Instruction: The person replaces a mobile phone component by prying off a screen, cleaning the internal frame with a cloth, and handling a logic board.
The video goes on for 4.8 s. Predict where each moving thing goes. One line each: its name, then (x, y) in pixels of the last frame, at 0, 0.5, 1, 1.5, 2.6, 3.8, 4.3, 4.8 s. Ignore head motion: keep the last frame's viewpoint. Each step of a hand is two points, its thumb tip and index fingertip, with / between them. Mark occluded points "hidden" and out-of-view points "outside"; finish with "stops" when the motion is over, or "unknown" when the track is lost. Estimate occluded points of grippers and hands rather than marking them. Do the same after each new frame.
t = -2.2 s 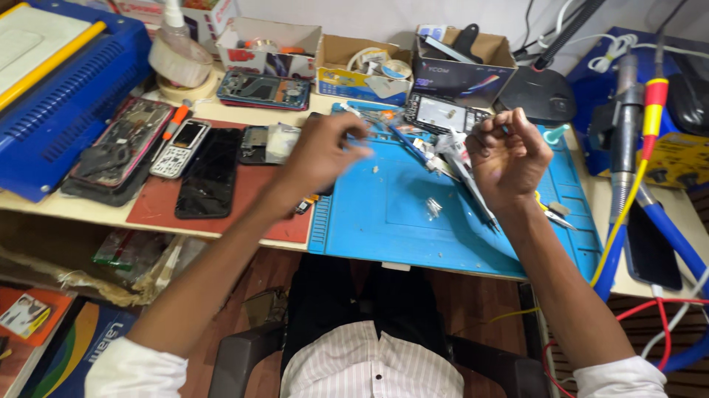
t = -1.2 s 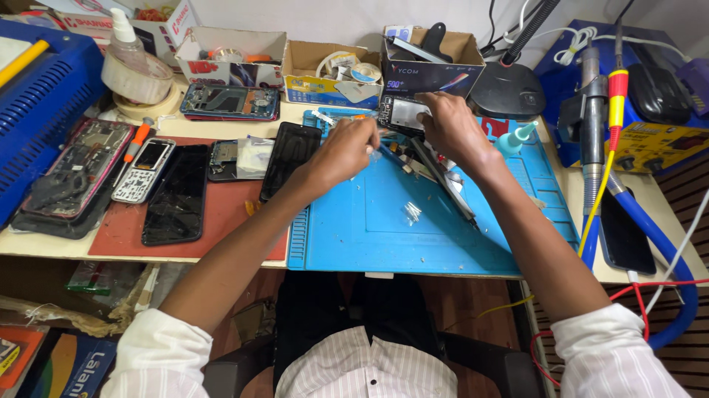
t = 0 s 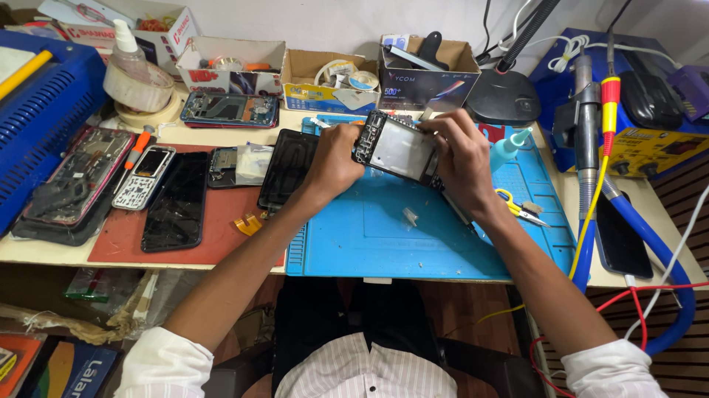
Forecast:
phone frame with silver plate: (403, 151) (395, 177) (391, 183) (383, 165) (376, 179) (368, 174) (372, 167) (359, 169)
left hand: (358, 153)/(354, 148) (367, 131)/(407, 173) (379, 146)/(409, 172) (361, 127)/(412, 140) (345, 123)/(404, 142) (321, 120)/(391, 138) (325, 118)/(392, 134) (362, 124)/(369, 130)
right hand: (440, 133)/(427, 125) (423, 155)/(408, 146) (415, 153)/(408, 140) (427, 138)/(416, 124) (423, 142)/(410, 125) (416, 148)/(398, 144) (404, 166)/(390, 157) (441, 156)/(429, 168)

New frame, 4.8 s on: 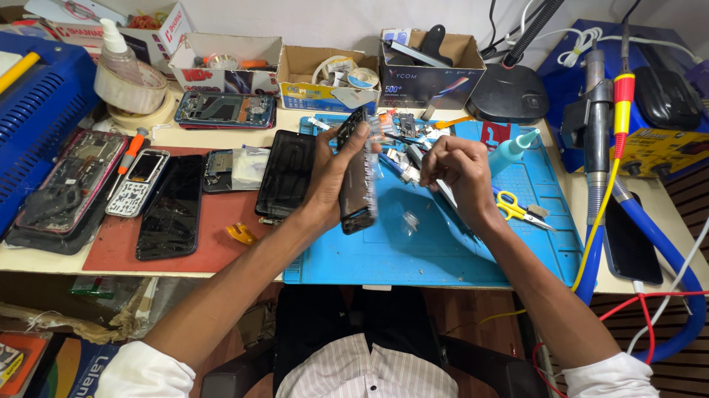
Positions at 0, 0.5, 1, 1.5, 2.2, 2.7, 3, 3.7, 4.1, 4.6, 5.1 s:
phone frame with silver plate: (358, 171) (350, 174) (357, 188) (362, 197) (371, 201) (369, 208) (367, 215) (371, 215) (369, 219) (370, 219) (379, 190)
white glue tube: (473, 162) (473, 162) (473, 162) (439, 144) (414, 150) (418, 181) (408, 187) (414, 182) (408, 187) (411, 188) (425, 140)
left hand: (360, 125)/(369, 129) (335, 131)/(367, 113) (346, 130)/(363, 128) (379, 151)/(381, 142) (392, 168)/(387, 148) (392, 162)/(397, 157) (389, 156)/(390, 154) (394, 159)/(399, 163) (396, 158)/(403, 168) (399, 166)/(399, 171) (342, 129)/(383, 124)
right hand: (445, 157)/(432, 170) (429, 147)/(432, 123) (446, 141)/(444, 123) (423, 156)/(434, 125) (425, 145)/(438, 125) (401, 170)/(409, 144) (404, 164)/(410, 158) (410, 163)/(413, 148) (411, 170)/(411, 159) (415, 178)/(405, 159) (440, 142)/(435, 127)

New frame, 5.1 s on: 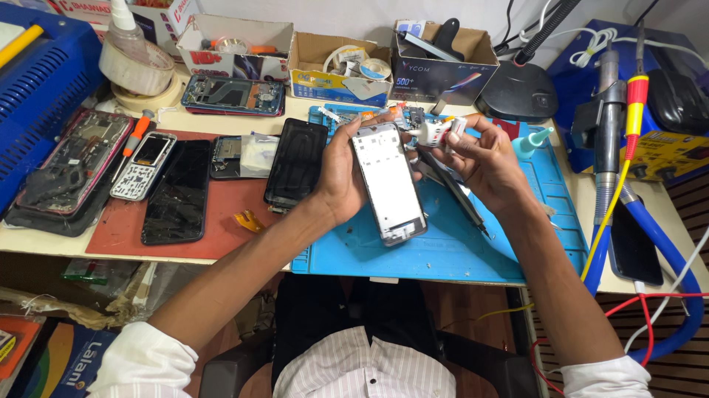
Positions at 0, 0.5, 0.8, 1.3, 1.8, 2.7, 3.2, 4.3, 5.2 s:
phone frame with silver plate: (389, 182) (405, 183) (411, 191) (416, 191) (424, 192) (428, 196) stops
white glue tube: (438, 133) (437, 134) (435, 140) (438, 140) (437, 145) (438, 147) stops
left hand: (354, 119)/(396, 115) (376, 139)/(397, 118) (384, 145)/(405, 129) (393, 156)/(406, 136) (402, 166)/(409, 146) (406, 169)/(412, 147) stops
right hand: (453, 136)/(448, 121) (437, 145)/(439, 121) (436, 148)/(438, 126) (435, 147)/(443, 131) (439, 150)/(442, 141) (439, 152)/(442, 143) (436, 154)/(438, 146) (444, 154)/(443, 148) (451, 155)/(449, 146)

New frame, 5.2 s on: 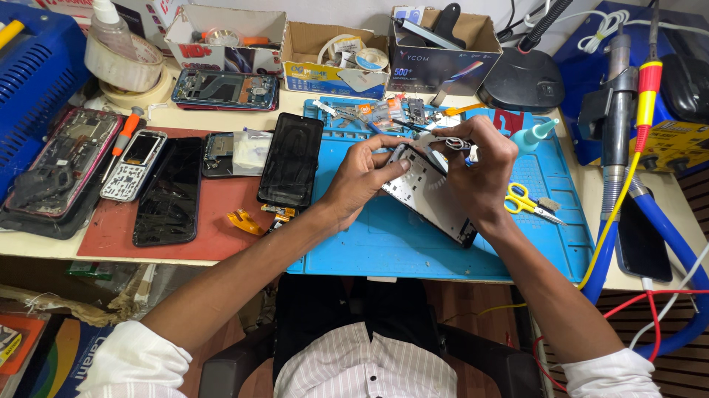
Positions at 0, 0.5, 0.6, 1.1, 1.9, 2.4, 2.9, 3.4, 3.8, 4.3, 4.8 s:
phone frame with silver plate: (430, 196) (416, 151) (420, 154) (414, 156) (425, 149) (426, 149) (427, 151) (425, 150) (426, 149) (427, 149) (390, 129)
white glue tube: (442, 144) (472, 113) (469, 115) (433, 144) (419, 166) (418, 166) (417, 166) (424, 151) (429, 143) (427, 144) (435, 140)
left hand: (408, 167)/(411, 145) (403, 171)/(402, 137) (408, 175)/(419, 143) (368, 116)/(425, 136) (392, 139)/(424, 135) (393, 138)/(425, 134) (394, 140)/(425, 134) (391, 138)/(420, 130) (389, 136)/(421, 125) (391, 134)/(428, 133) (352, 127)/(394, 125)
right hand: (453, 147)/(450, 138) (467, 114)/(474, 105) (461, 118)/(468, 106) (436, 149)/(434, 135) (427, 172)/(413, 158) (431, 173)/(416, 160) (433, 172)/(417, 159) (423, 156)/(424, 143) (428, 148)/(430, 134) (431, 150)/(429, 135) (430, 147)/(438, 127)

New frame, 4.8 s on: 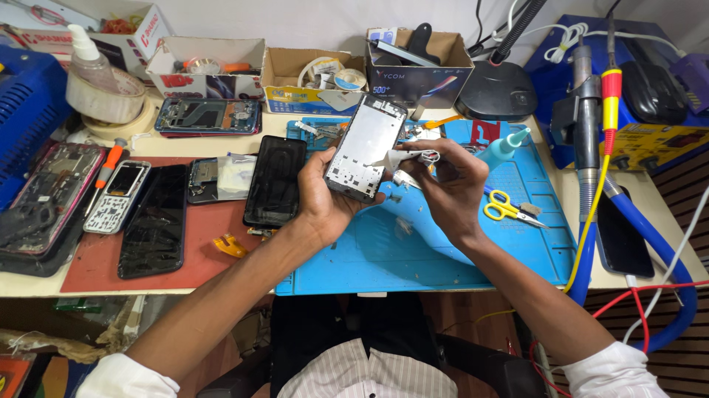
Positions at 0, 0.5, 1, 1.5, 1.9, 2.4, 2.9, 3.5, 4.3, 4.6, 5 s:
phone frame with silver plate: (367, 148) (357, 145) (386, 161) (393, 164) (396, 170) stops
white glue tube: (408, 157) (409, 158) (409, 156) (407, 160) (395, 181) (394, 187) (395, 186) (395, 184) (397, 182) (399, 181) (402, 178)
left hand: (330, 149)/(370, 144) (322, 150)/(361, 143) (348, 154)/(389, 157) (356, 154)/(396, 155) (362, 164)/(403, 167) (366, 165)/(407, 159) (367, 166)/(409, 159) (365, 166)/(400, 154) (366, 167)/(405, 155) stops
right hand: (404, 163)/(409, 145) (406, 164)/(410, 145) (406, 165)/(408, 144) (405, 167)/(404, 150) (393, 189)/(388, 170) (406, 193)/(390, 178) (407, 190)/(392, 179) (406, 189)/(391, 178) (409, 186)/(396, 179) (410, 186)/(395, 175) (408, 182)/(399, 172)

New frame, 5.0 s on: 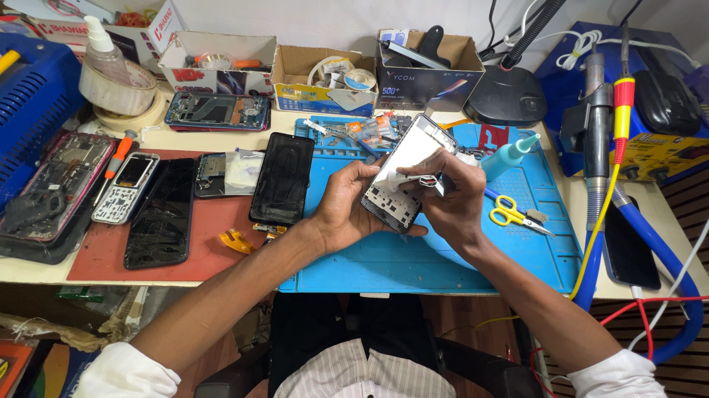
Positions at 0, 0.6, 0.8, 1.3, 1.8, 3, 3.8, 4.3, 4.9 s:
white glue tube: (410, 180) (414, 177) (416, 174) (416, 175) (421, 169) (428, 163) (435, 157) (440, 155) (444, 150)
left hand: (375, 167)/(414, 158) (375, 167)/(414, 162) (375, 167)/(415, 163) (376, 167)/(416, 164) stops
right hand: (416, 185)/(407, 174) (416, 181)/(412, 169) (423, 183)/(415, 168) (430, 184)/(417, 168) (433, 180)/(424, 164) (434, 171)/(432, 161) (435, 165)/(439, 158) (442, 162)/(445, 155) (451, 163)/(448, 150)

